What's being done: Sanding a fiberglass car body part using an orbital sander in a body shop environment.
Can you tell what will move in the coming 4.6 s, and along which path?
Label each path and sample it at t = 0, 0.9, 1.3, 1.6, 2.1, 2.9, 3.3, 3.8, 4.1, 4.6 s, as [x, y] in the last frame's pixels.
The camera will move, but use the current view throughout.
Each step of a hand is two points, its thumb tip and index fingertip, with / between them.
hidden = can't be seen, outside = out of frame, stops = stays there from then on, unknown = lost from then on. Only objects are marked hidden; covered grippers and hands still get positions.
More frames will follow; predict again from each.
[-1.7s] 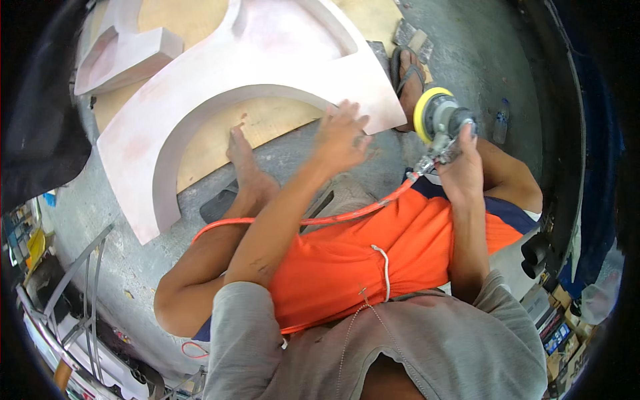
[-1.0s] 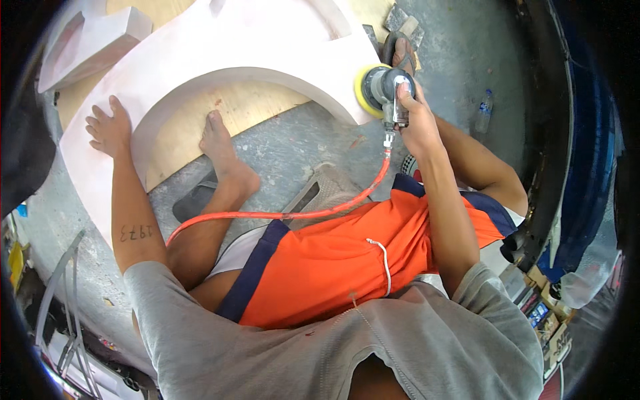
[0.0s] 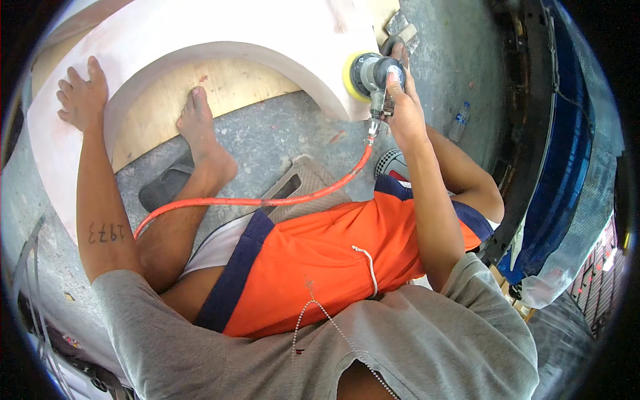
orbital sander with yellow pad: [373, 78] [355, 62] [372, 85] [337, 69] [293, 36] [175, 30] [140, 34] [104, 64] [69, 134] [77, 226]
orange air hose: [260, 202] [255, 202] [260, 205] [253, 207] [246, 200] [200, 217] [168, 230] [153, 236] [133, 245] [183, 215]
left hand: [94, 61]/[69, 68] [96, 60]/[70, 67] [96, 60]/[71, 67] [96, 60]/[71, 66] [97, 59]/[70, 67] [99, 57]/[72, 65] [105, 116]/[87, 95] [87, 244]/[89, 236] [152, 215]/[160, 228] [168, 202]/[180, 225]
right hand: [393, 73]/[389, 65] [369, 58]/[370, 47] [386, 82]/[384, 72] [351, 63]/[356, 48] [302, 26]/[312, 15] [169, 22]/[178, 11] [126, 29]/[152, 2] [95, 56]/[112, 30] [60, 142]/[67, 107] [77, 241]/[73, 214]

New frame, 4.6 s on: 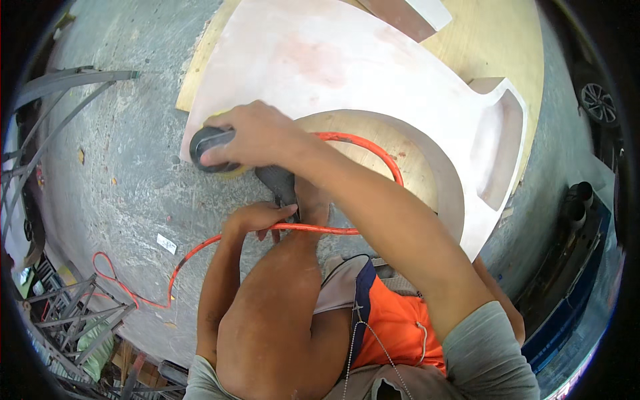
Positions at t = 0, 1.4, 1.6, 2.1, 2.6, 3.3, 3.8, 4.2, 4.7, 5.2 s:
orbital sander with yellow pad: [217, 149] [202, 146] [197, 138] [268, 42] [210, 128] [202, 122] [242, 56] [255, 30] [252, 28] [390, 57]
orange air hose: [295, 227] [233, 227] [232, 231] [240, 230] [234, 229] [236, 227] [260, 223] [259, 219] [256, 225] [286, 217]
left hand: [295, 208]/[280, 230] [210, 154]/[229, 143] [212, 155]/[233, 144] [212, 154]/[236, 143] [210, 155]/[233, 146] [214, 157]/[231, 147] [212, 160]/[229, 150] stops
right hand: [210, 165]/[216, 129] [194, 154]/[202, 126] [187, 142]/[197, 112] [262, 26]/[279, 23] [200, 134]/[211, 104] [190, 125]/[203, 96] [229, 56]/[251, 39] [246, 19]/[265, 19] [244, 12]/[265, 17] [405, 48]/[408, 49]

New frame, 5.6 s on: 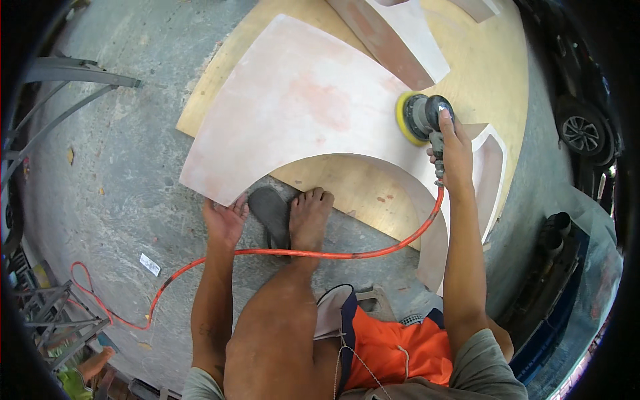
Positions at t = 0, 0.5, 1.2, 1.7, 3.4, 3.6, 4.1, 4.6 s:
orbital sander with yellow pad: [424, 118] [315, 51] [382, 112] [452, 162] [482, 152] [485, 149] [488, 135] [497, 136]
orange air hose: [280, 252] [265, 257] [284, 250] [294, 253] [339, 257] [346, 254] [355, 248] [366, 241]
left hand: [205, 191]/[229, 185] [213, 198]/[234, 193] [285, 244]/[271, 259] [277, 239]/[260, 256] [315, 250]/[292, 260] [322, 253]/[300, 260] [327, 252]/[316, 256] [336, 259]/[336, 248]
right hand: [447, 112]/[436, 115] [319, 38]/[326, 42] [397, 93]/[391, 86] [467, 163]/[458, 162] [498, 151]/[488, 153] [501, 147]/[490, 150] [502, 130]/[492, 138] [513, 132]/[502, 138]

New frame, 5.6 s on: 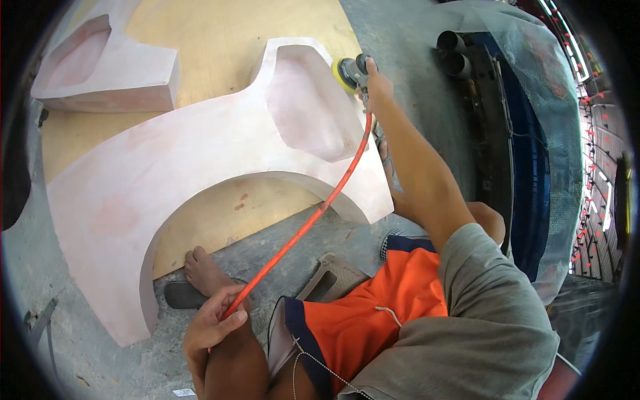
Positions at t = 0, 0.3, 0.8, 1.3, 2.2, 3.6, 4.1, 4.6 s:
orbital sander with yellow pad: [353, 74] [364, 105] [377, 150] [356, 189] [375, 213] [430, 226] [440, 226] [371, 232]
orange air hose: [262, 273] [268, 285] [274, 299] [266, 310] [265, 311] [434, 261] [442, 255] [346, 281]
left hand: [246, 315]/[245, 291] [239, 321]/[236, 296] [228, 332]/[225, 306] [223, 333]/[218, 308] [226, 330]/[220, 307] [340, 221]/[347, 186] [366, 208]/[373, 194] [360, 172]/[358, 146]
right hand: [368, 59]/[362, 74] [382, 93]/[373, 106] [394, 143]/[384, 148] [372, 186]/[366, 181] [393, 214]/[385, 210] [443, 249]/[418, 219] [453, 254]/[424, 223] [386, 243]/[369, 233]

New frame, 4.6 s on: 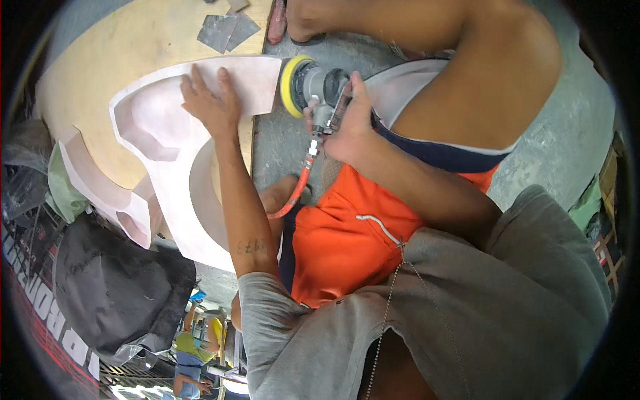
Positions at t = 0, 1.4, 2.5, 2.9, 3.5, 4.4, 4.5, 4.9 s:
orange air hose: [296, 195] [286, 179] stops
left hand: [226, 69]/[196, 64] [209, 68]/[186, 78] stops
right hand: [358, 74]/[317, 89] [340, 77]/[304, 91] [342, 74]/[304, 90] [343, 74]/[306, 88] [339, 85]/[305, 98] [339, 79]/[306, 89] [338, 79]/[306, 90] [334, 83]/[304, 95]

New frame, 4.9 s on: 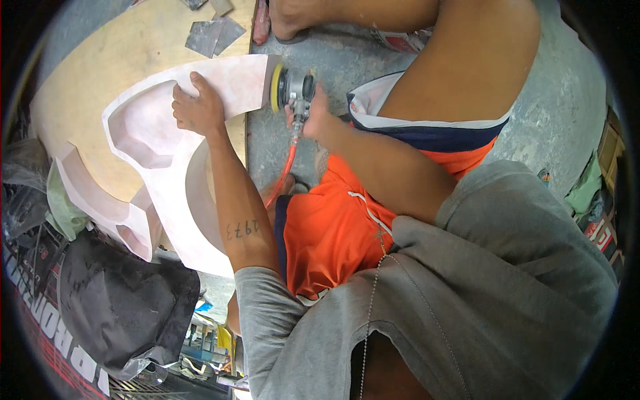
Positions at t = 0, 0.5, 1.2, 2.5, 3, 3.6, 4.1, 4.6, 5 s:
orbital sander with yellow pad: [293, 89] [290, 89] [271, 59] [252, 66] [232, 73] stops
orange air hose: [283, 177] [284, 195] [266, 213] [305, 193] [298, 196] stops
left hand: [196, 74]/[176, 87] [200, 77]/[175, 86] [283, 138]/[279, 130] [330, 159]/[316, 150] [317, 161]/[302, 153] [322, 162]/[301, 151] stops
right hand: [322, 80]/[292, 94] [329, 76]/[291, 96] [268, 57]/[272, 39] [239, 64]/[241, 46] [215, 66]/[218, 54] [219, 62]/[218, 50] [220, 67]/[217, 54] [226, 60]/[222, 50] [224, 66]/[221, 54]

